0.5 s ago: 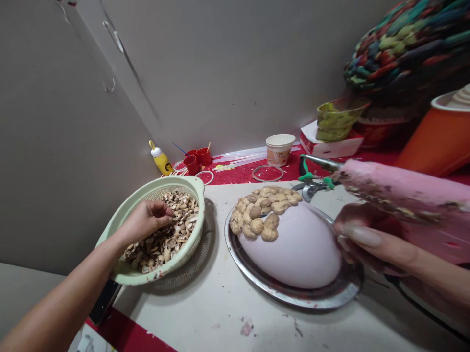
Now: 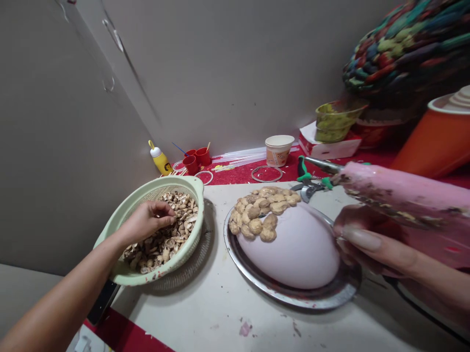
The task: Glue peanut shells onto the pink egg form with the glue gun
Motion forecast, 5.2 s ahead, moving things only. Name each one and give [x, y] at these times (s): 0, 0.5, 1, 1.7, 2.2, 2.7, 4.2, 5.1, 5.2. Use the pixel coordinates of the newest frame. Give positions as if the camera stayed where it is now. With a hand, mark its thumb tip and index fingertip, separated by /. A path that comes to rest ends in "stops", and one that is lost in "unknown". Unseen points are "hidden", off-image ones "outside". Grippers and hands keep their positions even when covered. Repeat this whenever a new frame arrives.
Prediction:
pink hot glue gun: hidden [442, 221] [444, 217] [427, 216] [425, 218] [426, 223] [410, 284] [390, 320] [376, 319]
peanut shell half: hidden hidden [166, 206] [259, 215] [263, 218] [268, 220] [338, 315] hidden hidden
left hand: [179, 219]/[175, 220] [175, 211]/[173, 207] [170, 201]/[169, 201] [279, 220]/[262, 210] [271, 224]/[267, 220] [267, 224]/[272, 221] [344, 321]/[307, 287] [364, 335]/[336, 316] [365, 335]/[340, 313]

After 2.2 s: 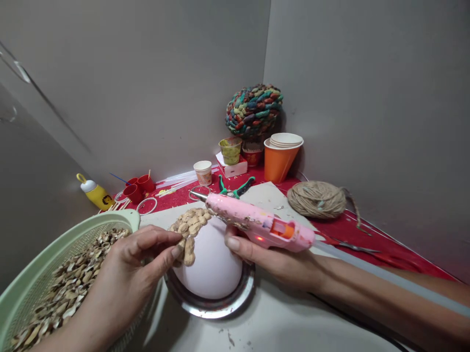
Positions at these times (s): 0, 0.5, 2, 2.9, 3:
pink hot glue gun: [257, 222] [258, 225] [247, 275] [243, 310] [238, 313]
peanut shell half: [181, 245] [184, 247] [223, 322] hidden hidden
left hand: [185, 250]/[186, 246] [183, 251]/[187, 247] [221, 328]/[207, 305] [233, 334]/[220, 326] [234, 333]/[222, 320]
right hand: [223, 238]/[232, 249] [223, 238]/[233, 249] [233, 336]/[229, 342] outside/[264, 349] outside/[270, 351]

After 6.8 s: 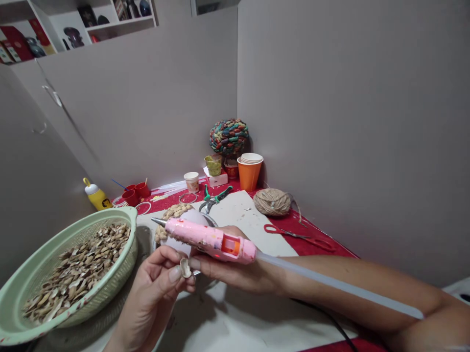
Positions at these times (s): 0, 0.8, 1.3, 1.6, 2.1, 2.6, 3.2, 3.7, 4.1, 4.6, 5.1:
pink hot glue gun: [209, 242] [217, 233] [215, 256] [211, 265] [209, 267] [207, 270] [206, 271] [207, 268] [205, 268] [204, 270] [204, 272]
peanut shell half: [185, 267] [167, 269] [150, 254] [146, 251] [146, 248] [147, 250] [148, 249] [149, 251] [146, 252] [142, 249] [138, 247]
left hand: [183, 268]/[180, 264] [162, 268]/[158, 260] [147, 255]/[146, 249] [142, 253]/[139, 245] [143, 250]/[137, 238] [143, 252]/[133, 239] [145, 252]/[134, 242] [144, 254]/[133, 240] [139, 254]/[131, 237] [136, 252]/[128, 235] [133, 253]/[123, 235]
right hand: [185, 265]/[179, 261] [195, 252]/[199, 257] [195, 279]/[209, 274] [190, 287]/[215, 275] [190, 286]/[211, 276] [191, 292]/[210, 278] [191, 290]/[211, 278] [191, 287]/[212, 279] [191, 286]/[208, 276] [192, 290]/[209, 277] [193, 290]/[209, 278]

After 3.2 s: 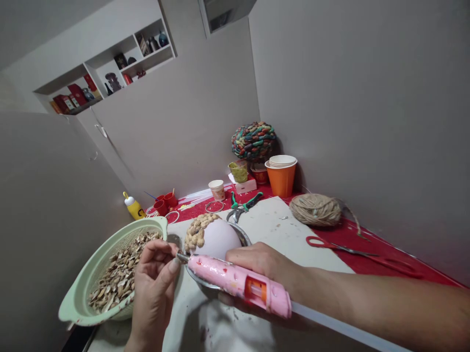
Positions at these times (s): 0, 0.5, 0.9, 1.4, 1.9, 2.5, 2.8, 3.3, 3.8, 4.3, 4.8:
left hand: [177, 259]/[167, 249] [176, 260]/[166, 247] [173, 261]/[164, 244] [170, 259]/[162, 242] [167, 259]/[158, 243] [169, 258]/[161, 244] [175, 261]/[165, 247] [174, 260]/[164, 246] [172, 258]/[162, 245] [168, 257]/[159, 245] [167, 257]/[158, 244]
right hand: [222, 300]/[242, 291] [221, 297]/[243, 292] [221, 297]/[239, 288] [223, 301]/[241, 290] [225, 301]/[241, 291] [224, 304]/[243, 293] [223, 301]/[243, 292] [224, 300]/[244, 291] [230, 300]/[244, 292] [233, 298]/[247, 292] [235, 302]/[246, 291]

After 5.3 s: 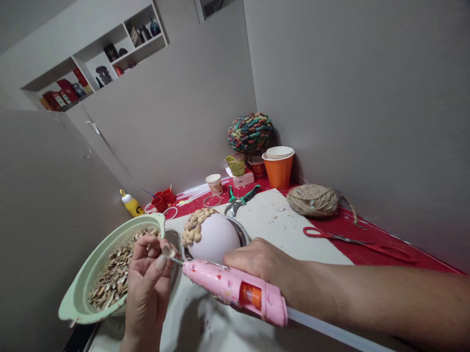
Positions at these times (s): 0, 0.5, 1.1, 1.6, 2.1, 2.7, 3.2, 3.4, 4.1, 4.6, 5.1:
pink hot glue gun: [234, 287] [231, 275] [246, 203] [254, 208] stops
peanut shell half: [168, 251] [159, 253] [120, 256] [126, 254] [187, 230] [197, 227] [199, 230] [200, 231] [192, 233] [198, 229] [201, 228]
left hand: [162, 254]/[154, 240] [153, 257]/[147, 239] [112, 261]/[109, 244] [120, 258]/[112, 251] [188, 232]/[187, 234] [194, 231]/[198, 231] [197, 234]/[202, 232] [198, 236]/[204, 232] [187, 231]/[184, 226] [195, 230]/[196, 225] [196, 231]/[201, 231]
right hand: [232, 298]/[244, 289] [230, 285]/[242, 279] [246, 209]/[250, 204] [230, 200]/[230, 195] [189, 209]/[190, 217] [192, 213]/[192, 221] [195, 213]/[193, 220] stops

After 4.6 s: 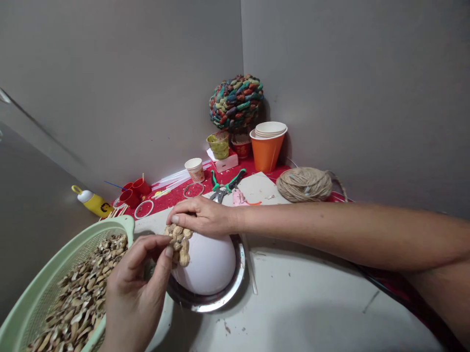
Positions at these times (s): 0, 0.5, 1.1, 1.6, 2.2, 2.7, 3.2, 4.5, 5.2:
peanut shell half: [174, 247] [177, 247] [176, 244] [179, 248] [177, 251] [179, 254] [183, 256] [188, 253] [188, 253]
left hand: [170, 250]/[170, 242] [170, 254]/[177, 253] [175, 253]/[177, 247] [172, 256]/[176, 252] [171, 236]/[162, 224] [168, 243]/[163, 217] [177, 247]/[166, 219] [180, 247]/[171, 219] [181, 246]/[171, 220]
right hand: [171, 220]/[168, 229] [171, 220]/[169, 228] [172, 218]/[169, 226] [173, 219]/[168, 225] [176, 242]/[156, 220] [185, 244]/[154, 221] [174, 256]/[176, 255] [185, 249]/[189, 256] [191, 256]/[185, 256]

